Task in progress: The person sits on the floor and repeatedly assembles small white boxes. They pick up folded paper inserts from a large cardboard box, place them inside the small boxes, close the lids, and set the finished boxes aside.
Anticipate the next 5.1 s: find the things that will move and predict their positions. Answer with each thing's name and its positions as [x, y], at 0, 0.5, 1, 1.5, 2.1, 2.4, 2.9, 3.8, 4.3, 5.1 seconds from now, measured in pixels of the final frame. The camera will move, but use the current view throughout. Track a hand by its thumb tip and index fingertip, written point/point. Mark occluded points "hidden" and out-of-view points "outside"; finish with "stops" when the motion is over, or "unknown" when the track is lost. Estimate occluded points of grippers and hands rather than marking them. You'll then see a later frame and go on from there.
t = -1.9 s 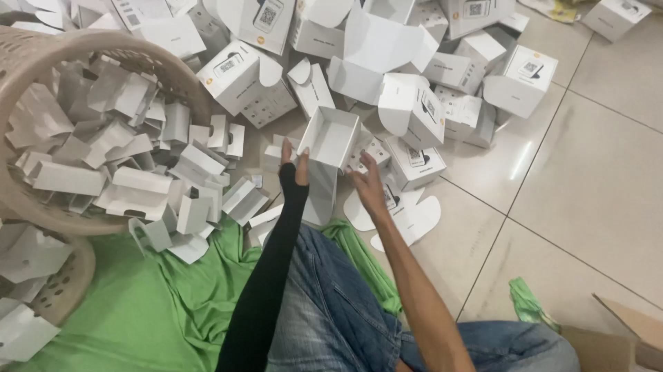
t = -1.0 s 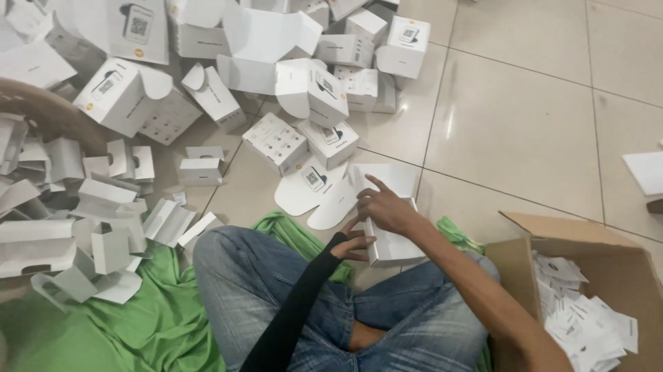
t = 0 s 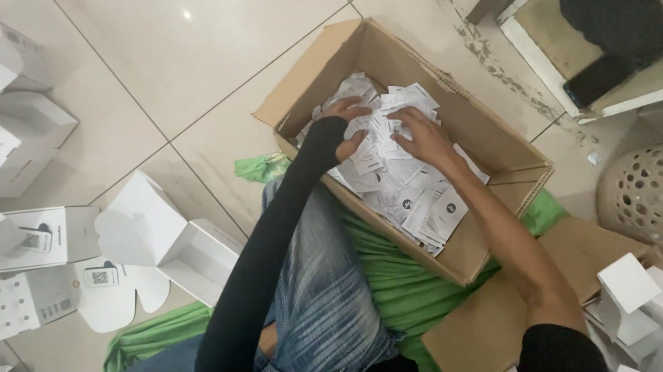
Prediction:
white product box with lid: [186, 256] [186, 256] [186, 256] [186, 256] [186, 256] [186, 256] [186, 256] [211, 250] [212, 239] [212, 239]
bunch of paper leaflets: hidden [369, 101] [379, 117] [375, 109] [358, 96] [356, 98] [276, 175] [234, 234] [228, 235] [228, 235]
left hand: [359, 136]/[364, 107] [342, 103]/[348, 89] [359, 105]/[351, 94] [367, 108]/[364, 96] [350, 92]/[348, 80] [354, 92]/[353, 86] [269, 177]/[264, 164] [223, 240]/[210, 233] [180, 315]/[142, 304] outside
right hand: [393, 138]/[389, 118] [403, 139]/[404, 99] [418, 105]/[421, 101] [408, 113]/[411, 111] [397, 145]/[400, 146] [389, 150]/[382, 139] [302, 188]/[300, 177] [226, 256]/[206, 237] [199, 287]/[173, 270] outside

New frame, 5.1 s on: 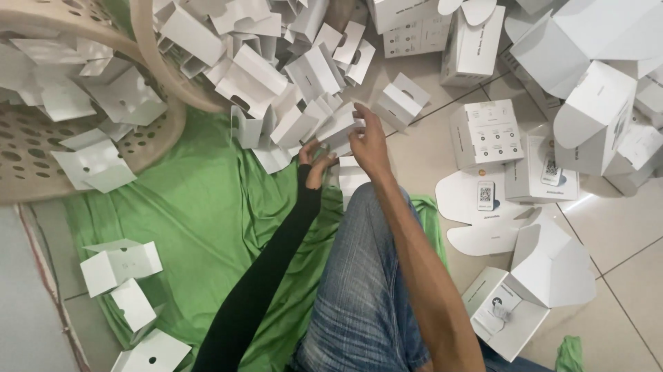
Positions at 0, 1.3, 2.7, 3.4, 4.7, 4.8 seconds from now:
folded white cardboard insert: [338, 126] outside [558, 359] hidden [582, 371] [582, 371]
white notched cardboard tray: [121, 266] [121, 266] [121, 266] [166, 251] [505, 360] [511, 370]
left hand: [333, 159]/[318, 140] outside [539, 337]/[562, 327] [156, 253]/[90, 237] [481, 371]/[525, 334] outside/[526, 339]
right hand: [350, 136]/[357, 107] outside [576, 349]/[578, 336] [216, 342]/[194, 316] outside outside

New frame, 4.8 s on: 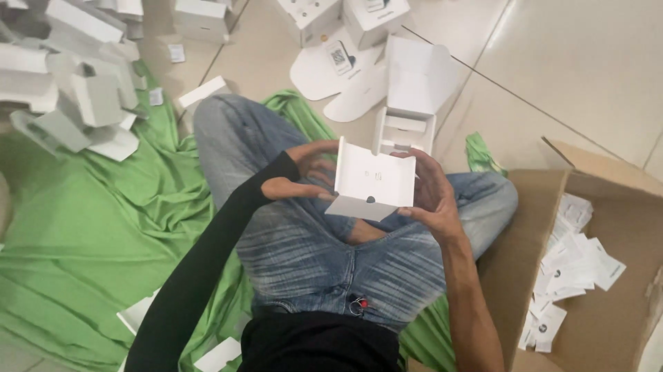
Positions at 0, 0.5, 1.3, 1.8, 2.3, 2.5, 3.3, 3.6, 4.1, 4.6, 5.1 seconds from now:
white product box with lid: [406, 126] [406, 126] [406, 126] [406, 126] [410, 137] [412, 126] [421, 123] [405, 126] [408, 118] [401, 130] [432, 97]
white notched cardboard tray: [371, 181] [404, 195] [417, 127] [412, 124] [412, 128] [413, 124] hidden hidden hidden hidden hidden
left hand: [323, 194]/[341, 145] [343, 168]/[350, 157] [393, 143]/[400, 102] [386, 140]/[394, 99] [402, 127]/[385, 81] [422, 80]/[407, 59] [415, 125]/[404, 74] [378, 74]/[388, 86] [387, 139]/[378, 105] [375, 149]/[369, 141] [419, 95]/[410, 63]
right hand: [397, 214]/[409, 151] [438, 229]/[452, 176] [441, 156]/[446, 111] [437, 148]/[444, 98] [425, 139]/[457, 103] [439, 102]/[462, 83] [430, 131]/[455, 97] [469, 121]/[465, 109] [418, 144]/[438, 123] [410, 159]/[422, 141] [450, 105]/[469, 91]

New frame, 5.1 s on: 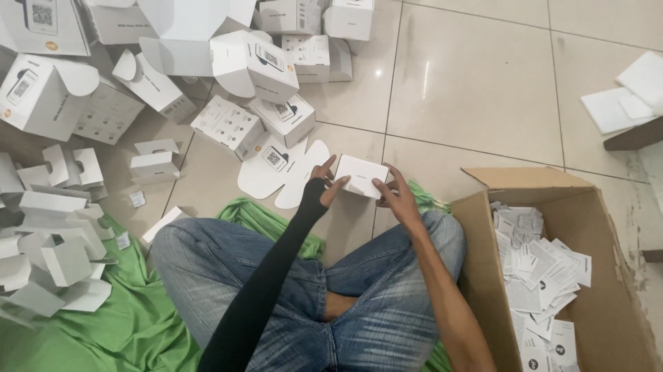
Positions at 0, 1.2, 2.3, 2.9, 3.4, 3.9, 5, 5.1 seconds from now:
white product box with lid: [285, 117] [285, 117] [325, 148] [356, 209] [349, 206] [351, 217] [386, 221] [386, 221]
left hand: [348, 180]/[333, 157] [347, 185]/[340, 143] [316, 190]/[308, 162] [336, 224]/[323, 221] [317, 223]/[309, 204] [330, 208]/[316, 170] [503, 259]/[526, 257] [513, 252]/[523, 252]
right hand: [376, 181]/[389, 163] [366, 205]/[373, 173] [357, 157]/[362, 159] [369, 225]/[386, 208] [387, 219]/[384, 211] [363, 249]/[377, 218] [551, 284]/[541, 270] [558, 283]/[553, 269]

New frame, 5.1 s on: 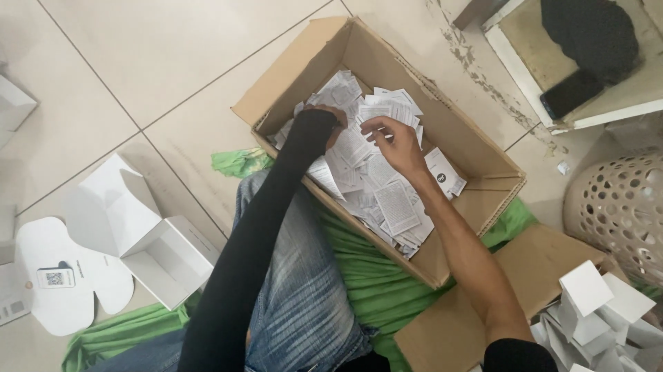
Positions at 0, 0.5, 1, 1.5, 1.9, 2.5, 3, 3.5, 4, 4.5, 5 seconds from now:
bunch of paper leaflets: hidden hidden hidden hidden [352, 121] [344, 118] [346, 118] [356, 117] [357, 69] [328, 81] [232, 224]
left hand: [337, 132]/[343, 125] [332, 160]/[347, 136] [349, 146]/[345, 139] [352, 127]/[349, 117] [342, 114]/[339, 109] [334, 112]/[332, 105] [334, 114]/[335, 98] [349, 108]/[343, 117] [343, 77]/[337, 59] [313, 95]/[304, 72] [232, 227]/[223, 214]
right hand: [375, 134]/[365, 124] [407, 146]/[400, 125] [415, 137]/[415, 117] [398, 134]/[396, 109] [393, 136]/[394, 107] [399, 121]/[406, 101] [386, 122]/[397, 96] [366, 137]/[355, 126] [381, 128]/[382, 124] [361, 116]/[353, 103] [240, 225]/[233, 211]

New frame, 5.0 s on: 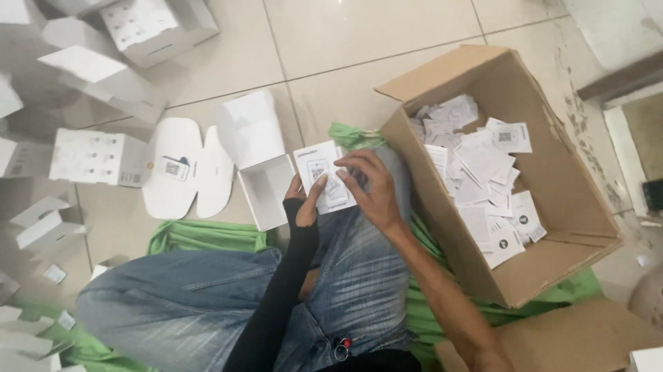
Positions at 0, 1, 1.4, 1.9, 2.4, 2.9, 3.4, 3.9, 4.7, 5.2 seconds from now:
bunch of paper leaflets: [326, 176] [288, 182] [270, 188] [270, 188] hidden hidden hidden hidden hidden hidden
folded white cardboard insert: [48, 227] [48, 227] [48, 227] [48, 227] [105, 230] [283, 180] [297, 180] [288, 155] stops
white notched cardboard tray: hidden hidden outside outside outside outside outside outside outside [241, 219]
left hand: [321, 181]/[316, 168] [285, 186]/[278, 172] [241, 212]/[206, 193] outside [27, 320]/outside [241, 197]/[237, 178] [257, 186]/[253, 173] outside outside [223, 264]/[187, 213]
right hand: [340, 176]/[338, 163] [299, 188]/[293, 157] [256, 192]/[246, 165] [19, 269]/outside [37, 251]/[38, 243] [278, 185]/[268, 168] [282, 180]/[274, 180] outside outside [286, 226]/[254, 168]

